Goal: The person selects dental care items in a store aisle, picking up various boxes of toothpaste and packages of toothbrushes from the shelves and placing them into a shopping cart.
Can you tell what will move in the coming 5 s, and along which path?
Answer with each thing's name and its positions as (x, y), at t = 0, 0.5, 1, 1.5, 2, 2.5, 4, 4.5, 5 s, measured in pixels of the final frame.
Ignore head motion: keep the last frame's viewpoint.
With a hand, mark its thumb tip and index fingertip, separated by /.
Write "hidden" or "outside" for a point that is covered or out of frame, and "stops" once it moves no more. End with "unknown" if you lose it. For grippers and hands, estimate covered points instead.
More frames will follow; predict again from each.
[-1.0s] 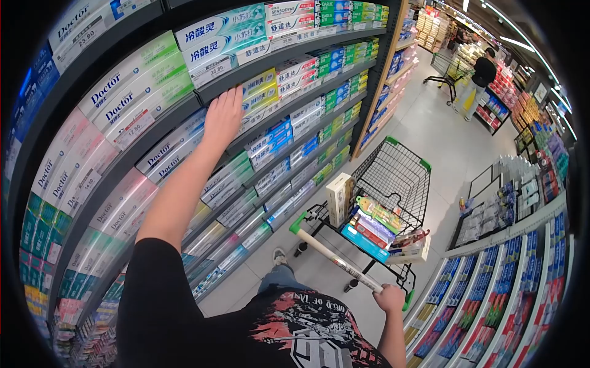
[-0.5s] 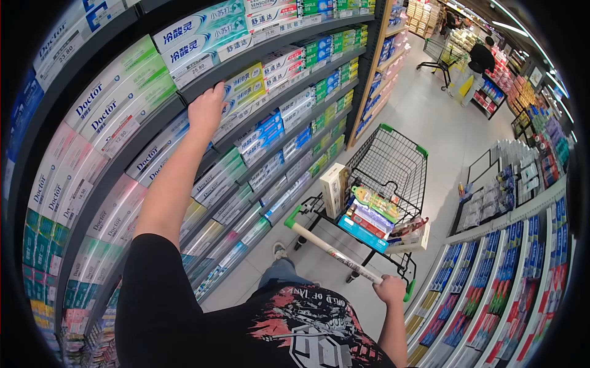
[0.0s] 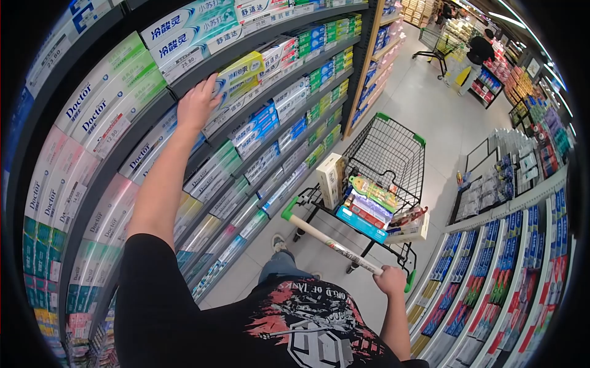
yellow and white toothpaste box: (235, 75) (239, 73) (279, 107) (366, 208) (387, 207) (379, 197) stops
wire shopping cart with green trim: (373, 189) (375, 187) (378, 191) (380, 189) (384, 190) (379, 185) (379, 178) stops
left hand: (219, 95)/(214, 75) (220, 95)/(215, 72) (245, 117)/(254, 97) (345, 209)/(357, 194) (366, 206)/(381, 200) (299, 119)/(301, 103) (273, 52)/(264, 43) (278, 54)/(264, 44) (318, 191)/(305, 180)

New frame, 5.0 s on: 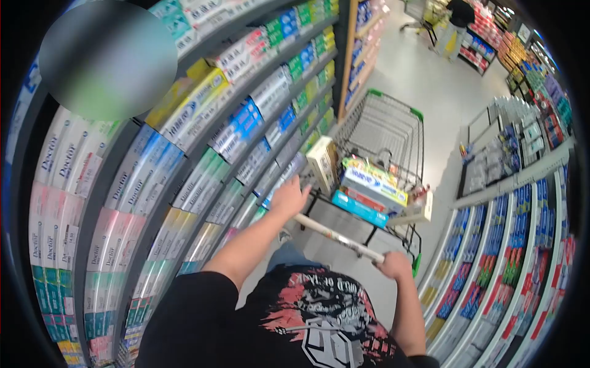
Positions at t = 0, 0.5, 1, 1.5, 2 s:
yellow and white toothpaste box: (375, 185) (375, 185) (375, 185) (367, 149) (291, 137)
wire shopping cart with green trim: (378, 166) (377, 156) (369, 136) (354, 131) (312, 120)
left hand: (309, 188)/(295, 178) (312, 171)/(299, 163) (311, 157)/(302, 145) (311, 156)/(301, 144) (266, 160)/(264, 146)
right hand: (373, 264)/(382, 262) (377, 248)/(386, 249) (384, 218)/(393, 229) (377, 170)/(380, 152) (322, 148)/(314, 123)

